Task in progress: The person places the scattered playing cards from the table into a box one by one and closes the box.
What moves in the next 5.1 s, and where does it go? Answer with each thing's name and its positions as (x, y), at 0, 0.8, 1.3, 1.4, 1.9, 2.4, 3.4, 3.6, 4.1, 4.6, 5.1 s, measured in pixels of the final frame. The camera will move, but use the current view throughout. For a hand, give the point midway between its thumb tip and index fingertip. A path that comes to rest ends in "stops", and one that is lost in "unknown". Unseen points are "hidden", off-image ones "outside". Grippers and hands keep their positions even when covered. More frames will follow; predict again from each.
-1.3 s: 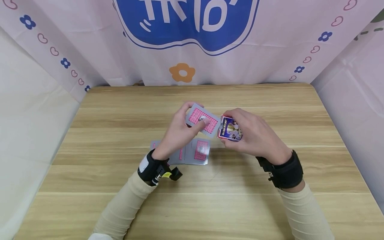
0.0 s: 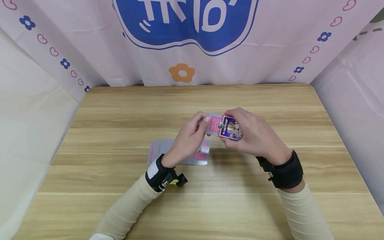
blue and red playing card box: (231, 129) (229, 131) (229, 136) (229, 138) (225, 143) (226, 142) (226, 143) (227, 142) (226, 142) (226, 140) (228, 138)
pink-backed playing card: (202, 152) (202, 152) (202, 152) (202, 152) (200, 149) (200, 146) (198, 130) (197, 128) (201, 128) (206, 129) (212, 131)
left hand: (206, 122) (210, 134) (206, 134) (203, 139) (197, 147) (196, 146) (194, 135) (196, 131) (203, 125) (207, 126) (204, 124)
right hand: (219, 128) (215, 131) (217, 136) (218, 138) (213, 143) (214, 142) (215, 142) (216, 142) (215, 142) (214, 141) (216, 138)

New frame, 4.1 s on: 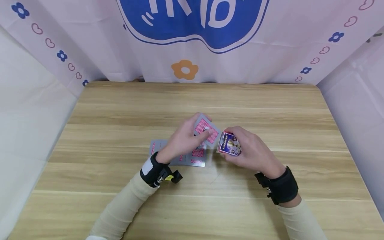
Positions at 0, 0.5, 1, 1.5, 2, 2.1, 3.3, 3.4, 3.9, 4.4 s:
pink-backed playing card: (206, 131) (211, 133) (217, 134) (219, 136) (220, 137) (221, 136) hidden hidden hidden hidden
pink-backed playing card: (198, 154) (198, 154) (198, 154) (198, 154) (198, 154) (198, 154) (198, 154) (198, 153) (198, 148) (202, 145)
left hand: (206, 127) (210, 128) (207, 126) (207, 131) (208, 135) (207, 135) (202, 141) (200, 143) (199, 145) (202, 143)

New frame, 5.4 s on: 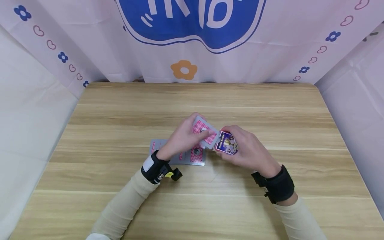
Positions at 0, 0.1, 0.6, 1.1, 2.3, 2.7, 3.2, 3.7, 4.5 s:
pink-backed playing card: (205, 132) (205, 132) (209, 134) (216, 134) (222, 136) (220, 138) hidden hidden hidden
left hand: (205, 128) (205, 127) (209, 129) (208, 128) (210, 138) (212, 142) (205, 135) (197, 149) (199, 146)

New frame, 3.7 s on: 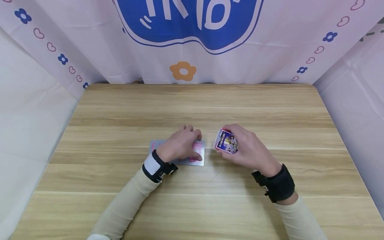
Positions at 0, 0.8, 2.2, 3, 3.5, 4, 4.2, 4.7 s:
pink-backed playing card: (197, 152) (198, 147) (203, 133) (209, 135) (213, 133) (217, 137) (216, 140) (219, 139)
left hand: (196, 150) (198, 146) (200, 126) (207, 127) (199, 124) (203, 138) (207, 142) (204, 138)

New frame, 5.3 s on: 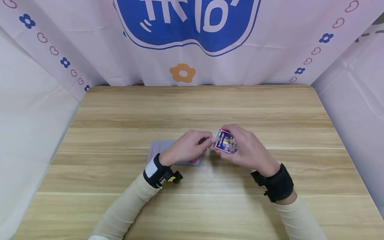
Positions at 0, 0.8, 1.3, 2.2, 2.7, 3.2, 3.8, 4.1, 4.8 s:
pink-backed playing card: (194, 159) (194, 153) (193, 150) (201, 134) (203, 134) (207, 136) (213, 137) (214, 138) (217, 139)
left hand: (207, 143) (195, 150) (193, 150) (200, 130) (202, 130) (207, 131) (200, 137) (202, 135) (210, 143)

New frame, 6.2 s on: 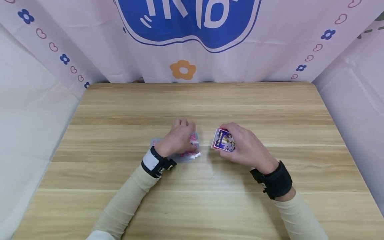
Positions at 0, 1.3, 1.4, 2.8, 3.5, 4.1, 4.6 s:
pink-backed playing card: (191, 143) (202, 130) (203, 130) (216, 136) hidden hidden hidden
pink-backed playing card: hidden (188, 155) (188, 155) (188, 155) (188, 155) (188, 148) (189, 147)
left hand: (191, 141) (200, 123) (201, 123) (211, 136) (207, 133) (187, 143) (187, 143)

